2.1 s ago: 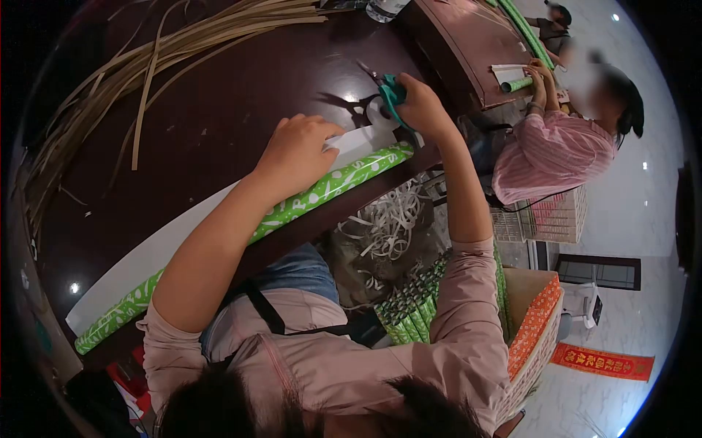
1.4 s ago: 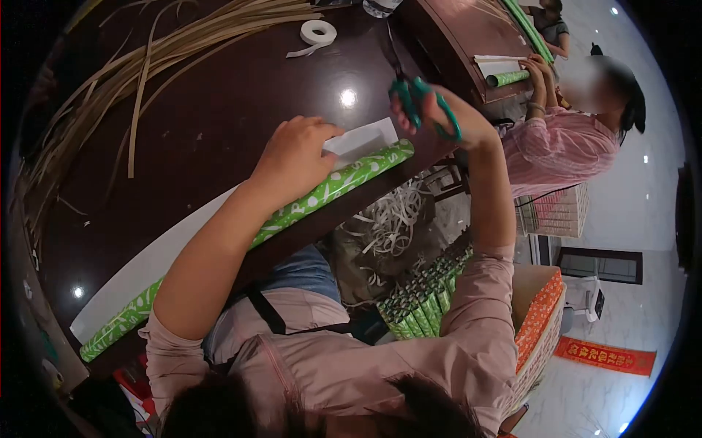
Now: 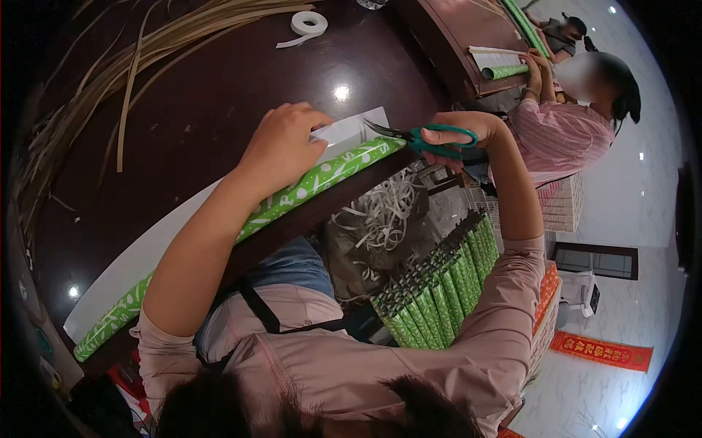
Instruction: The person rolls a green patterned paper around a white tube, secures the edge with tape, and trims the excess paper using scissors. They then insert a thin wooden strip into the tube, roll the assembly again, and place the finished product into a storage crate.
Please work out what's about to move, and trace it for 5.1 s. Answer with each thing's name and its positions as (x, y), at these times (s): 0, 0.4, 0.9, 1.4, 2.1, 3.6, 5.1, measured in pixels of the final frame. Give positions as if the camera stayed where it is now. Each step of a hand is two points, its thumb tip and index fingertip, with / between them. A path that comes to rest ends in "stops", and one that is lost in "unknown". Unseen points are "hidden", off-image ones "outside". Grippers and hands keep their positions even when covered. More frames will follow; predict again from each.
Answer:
teal-handled scissors: (422, 137) (419, 141) (417, 144) (416, 146) (374, 59) stops
right hand: (420, 131)/(438, 164) (416, 135)/(435, 164) (417, 146)/(431, 167) (415, 153)/(427, 170) (391, 73)/(396, 63) (392, 115)/(395, 92) (379, 122)/(375, 88)

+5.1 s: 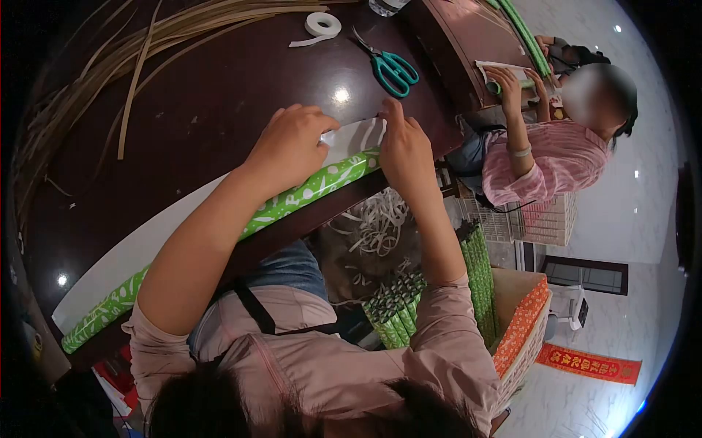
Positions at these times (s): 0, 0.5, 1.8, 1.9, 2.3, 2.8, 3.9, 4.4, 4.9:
green patterned paper sheet: (248, 219) (249, 217) (162, 253) (177, 245) (241, 218) (248, 211) (252, 201) (338, 150) (326, 154)
left hand: (319, 145)/(333, 130) (321, 145)/(332, 131) (120, 306)/(108, 274) (110, 314)/(96, 285) (128, 310)/(111, 281) (131, 309)/(115, 280) (132, 250)/(136, 223) (155, 274)/(162, 255) (129, 283)/(136, 265)
right hand: (389, 135)/(388, 102) (410, 127)/(421, 101) (310, 193)/(308, 158) (317, 191)/(319, 153) (319, 199)/(325, 170) (322, 191)/(330, 165) unknown

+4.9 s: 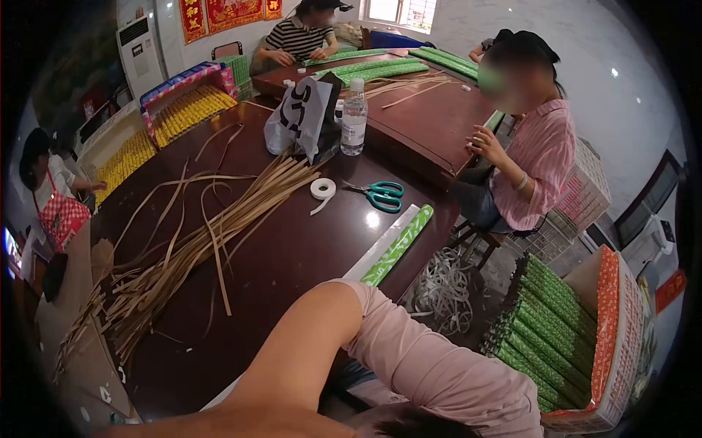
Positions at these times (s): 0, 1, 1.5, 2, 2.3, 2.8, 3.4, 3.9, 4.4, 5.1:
green patterned paper sheet: (367, 274) (290, 346) (309, 337) (307, 339) (306, 341) (307, 338) (297, 349) (301, 343) (313, 334) (251, 387)
thin wooden strip: (213, 241) (213, 241) (213, 241) (213, 241) (213, 241) (213, 241) (217, 247) (353, 31) (522, 157) (239, 400)
left hand: (249, 397)/(255, 382) (248, 419)/(241, 394) (245, 416)/(242, 395) (246, 415)/(242, 393) (246, 415)/(241, 393) (247, 416)/(241, 394) (243, 416)/(239, 393) (243, 415)/(239, 394) (240, 413)/(238, 392) (253, 416)/(246, 400)
right hand: outside outside outside outside outside outside (233, 276)/(224, 277) (406, 11)/(406, 8) (492, 79)/(483, 81) (224, 395)/(231, 407)

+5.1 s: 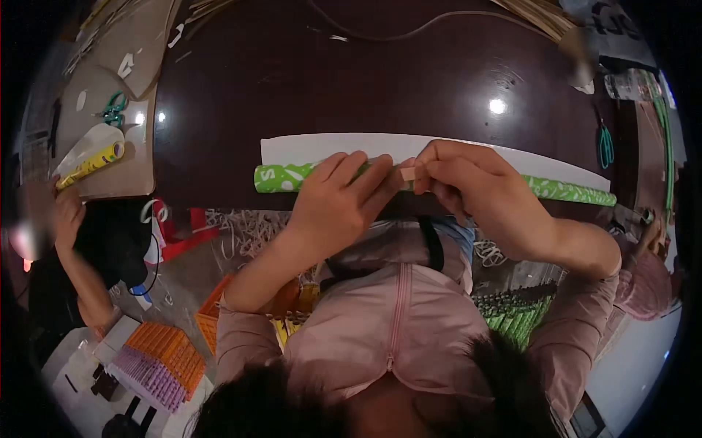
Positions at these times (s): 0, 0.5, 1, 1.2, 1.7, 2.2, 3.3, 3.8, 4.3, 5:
green patterned paper sheet: (422, 164) (417, 171) (386, 169) (383, 173) (386, 171) (371, 179) (384, 172) (391, 171) (408, 173) (402, 178)
thin wooden strip: (412, 175) (380, 169) (386, 160) (381, 177) (246, 152) (319, 174) (245, 153) (246, 153) (297, 152) (403, 156)
left hand: (376, 198)/(395, 174) (378, 197)/(397, 169) (297, 194)/(296, 155) (290, 195)/(292, 160) (290, 197)/(290, 166) (289, 193)/(290, 165) (292, 194)/(292, 172) (284, 194)/(293, 169) (286, 198)/(290, 174) (285, 196)/(293, 168)
right hand: (430, 163)/(413, 185) (309, 137)/(312, 139) (317, 119)/(317, 121) (301, 139)/(303, 140) (276, 146)/(280, 128) (280, 147)/(288, 109) (281, 144)/(277, 117) (284, 152)/(278, 121) (297, 156)/(287, 135) (499, 173)/(500, 177)

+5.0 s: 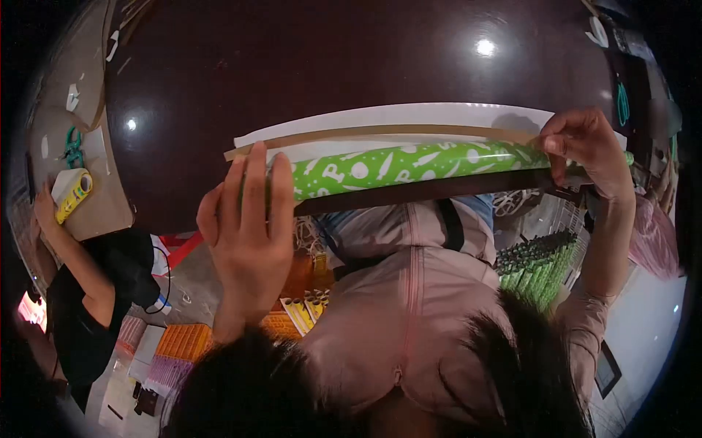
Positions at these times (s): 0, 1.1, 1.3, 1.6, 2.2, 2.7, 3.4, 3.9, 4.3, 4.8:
green patterned paper sheet: (422, 151) (511, 149) (510, 149) (507, 149) (505, 148) (528, 150) (553, 155) (559, 143) (567, 109) (578, 130)
thin wooden strip: (428, 129) (516, 125) (515, 124) (513, 123) (509, 123) (531, 128) (575, 146) (586, 140) (581, 99) (578, 118)
left hand: (275, 196)/(277, 161) (272, 193)/(280, 154) (270, 194)/(278, 155) (271, 190)/(280, 152) (237, 203)/(247, 163) (372, 194)/(388, 134) (514, 168)/(531, 140) (505, 160)/(524, 131) (524, 103)/(531, 82) (531, 132)/(533, 111)
right hand: (540, 139)/(538, 142) (567, 129)/(571, 125) (564, 128)/(572, 123) (561, 126)/(571, 119) (555, 131)/(575, 120) (552, 130)/(577, 115) (597, 167)/(606, 151) (641, 167)/(644, 157) (628, 131)/(633, 123) (623, 143)/(629, 135)

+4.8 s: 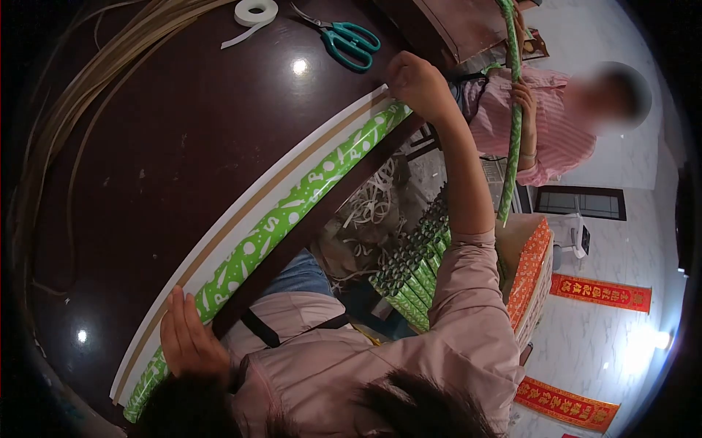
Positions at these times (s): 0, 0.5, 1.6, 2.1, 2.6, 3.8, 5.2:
green patterned paper sheet: (261, 215) (240, 263) (195, 345) (215, 346) (218, 334) (259, 288) (261, 284)
thin wooden strip: (250, 204) (227, 248) (181, 336) (207, 342) (400, 207) (398, 177) (398, 176)
left hand: (196, 315)/(186, 292) (196, 338)/(184, 319) (208, 358)/(197, 340) (212, 373)/(207, 361) (212, 354)/(197, 329) (194, 353)/(184, 323) (192, 351)/(182, 323)
right hand: (394, 90)/(395, 73) (405, 83)/(414, 61) (236, 291)/(227, 289) (258, 318)/(237, 315) (251, 345)/(223, 338) (349, 211)/(342, 219) (349, 248)/(342, 222)

